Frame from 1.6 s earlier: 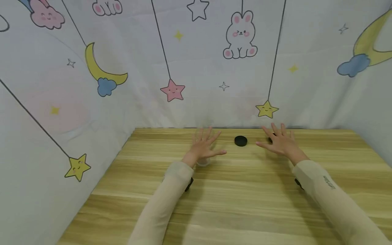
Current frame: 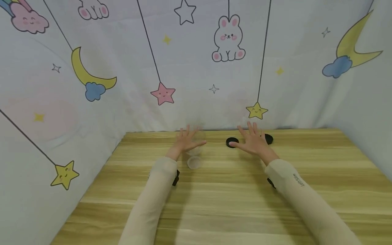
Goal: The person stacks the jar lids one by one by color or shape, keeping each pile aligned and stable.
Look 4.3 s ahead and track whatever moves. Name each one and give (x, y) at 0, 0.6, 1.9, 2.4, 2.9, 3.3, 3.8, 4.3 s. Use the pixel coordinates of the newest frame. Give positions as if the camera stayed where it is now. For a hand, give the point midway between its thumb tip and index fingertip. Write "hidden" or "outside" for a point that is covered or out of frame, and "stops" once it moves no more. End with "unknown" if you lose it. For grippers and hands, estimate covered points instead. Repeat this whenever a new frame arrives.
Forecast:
large clear lid: hidden (196, 136) (197, 136) (197, 136) (199, 135) (207, 123) (222, 124) (235, 137)
left hand: (198, 134) (182, 131) (187, 138) (186, 138) (190, 131) (196, 124) (210, 128) (224, 136)
right hand: (231, 134) (212, 130) (202, 134) (200, 135) (204, 130) (212, 124) (228, 124) (243, 135)

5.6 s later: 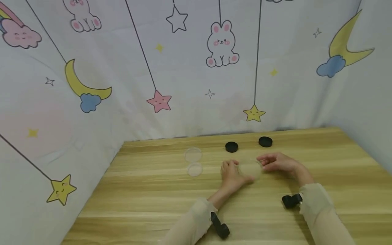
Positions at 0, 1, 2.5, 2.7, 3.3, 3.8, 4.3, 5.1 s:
medium clear lid: (194, 154) (194, 154) (194, 154) (194, 154) (193, 155) (193, 155) (193, 152) (192, 139)
left hand: (243, 171) (240, 167) (177, 151) (179, 154) (184, 156) (184, 157) (184, 153) (182, 142)
right hand: (255, 163) (257, 158) (201, 149) (198, 151) (197, 153) (196, 152) (197, 150) (196, 137)

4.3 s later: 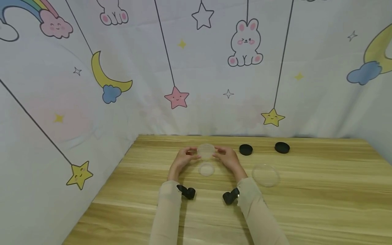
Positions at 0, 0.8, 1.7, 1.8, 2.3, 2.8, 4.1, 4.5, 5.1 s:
medium clear lid: (206, 151) (207, 138) (216, 123) (219, 123) (237, 127) (260, 145) (267, 172) stops
left hand: (196, 151) (196, 140) (203, 126) (205, 126) (221, 131) (246, 147) (253, 171) stops
right hand: (210, 149) (211, 137) (223, 121) (226, 121) (243, 129) (267, 145) (271, 167) (270, 168) (269, 170)

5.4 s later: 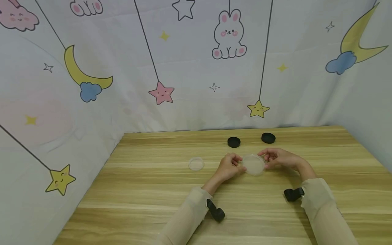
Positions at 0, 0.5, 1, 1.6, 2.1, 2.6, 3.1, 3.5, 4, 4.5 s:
small clear lid: (196, 164) (196, 164) (196, 164) (196, 164) (196, 164) (196, 164) (197, 163) (196, 161) (196, 148) (199, 139)
left hand: (240, 164) (240, 162) (226, 144) (182, 144) (184, 156) (188, 161) (189, 162) (189, 159) (189, 148) (191, 139)
right hand: (257, 160) (259, 157) (258, 143) (218, 156) (198, 159) (199, 161) (198, 162) (199, 159) (199, 147) (202, 139)

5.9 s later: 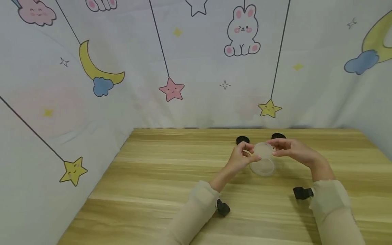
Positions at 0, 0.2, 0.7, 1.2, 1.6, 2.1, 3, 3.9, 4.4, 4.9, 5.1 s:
small clear lid: (263, 151) (265, 155) (264, 162) (263, 163) stops
left hand: (253, 152) (256, 153) (255, 160) (254, 163) (253, 163) (253, 163) (233, 137) (233, 141) (235, 143) (236, 141) (236, 140)
right hand: (263, 148) (266, 152) (264, 158) (263, 160) (263, 161) (263, 160) (252, 136) (244, 140) (243, 142) (243, 139) (244, 137)

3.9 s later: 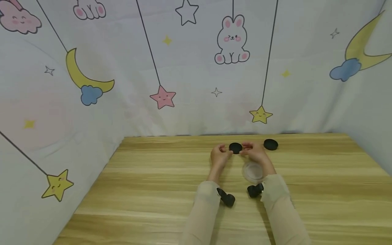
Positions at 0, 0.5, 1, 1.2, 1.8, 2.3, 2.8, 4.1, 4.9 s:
black lid: (235, 148) (235, 148) (236, 147) (236, 145) (234, 135) (230, 130) (217, 148) (208, 171) (207, 171)
left hand: (226, 148) (228, 150) (229, 148) (229, 147) (225, 136) (221, 129) (209, 145) (201, 168) (200, 168)
right hand: (237, 147) (236, 148) (236, 146) (237, 144) (233, 133) (229, 129) (216, 147) (205, 170) (205, 170)

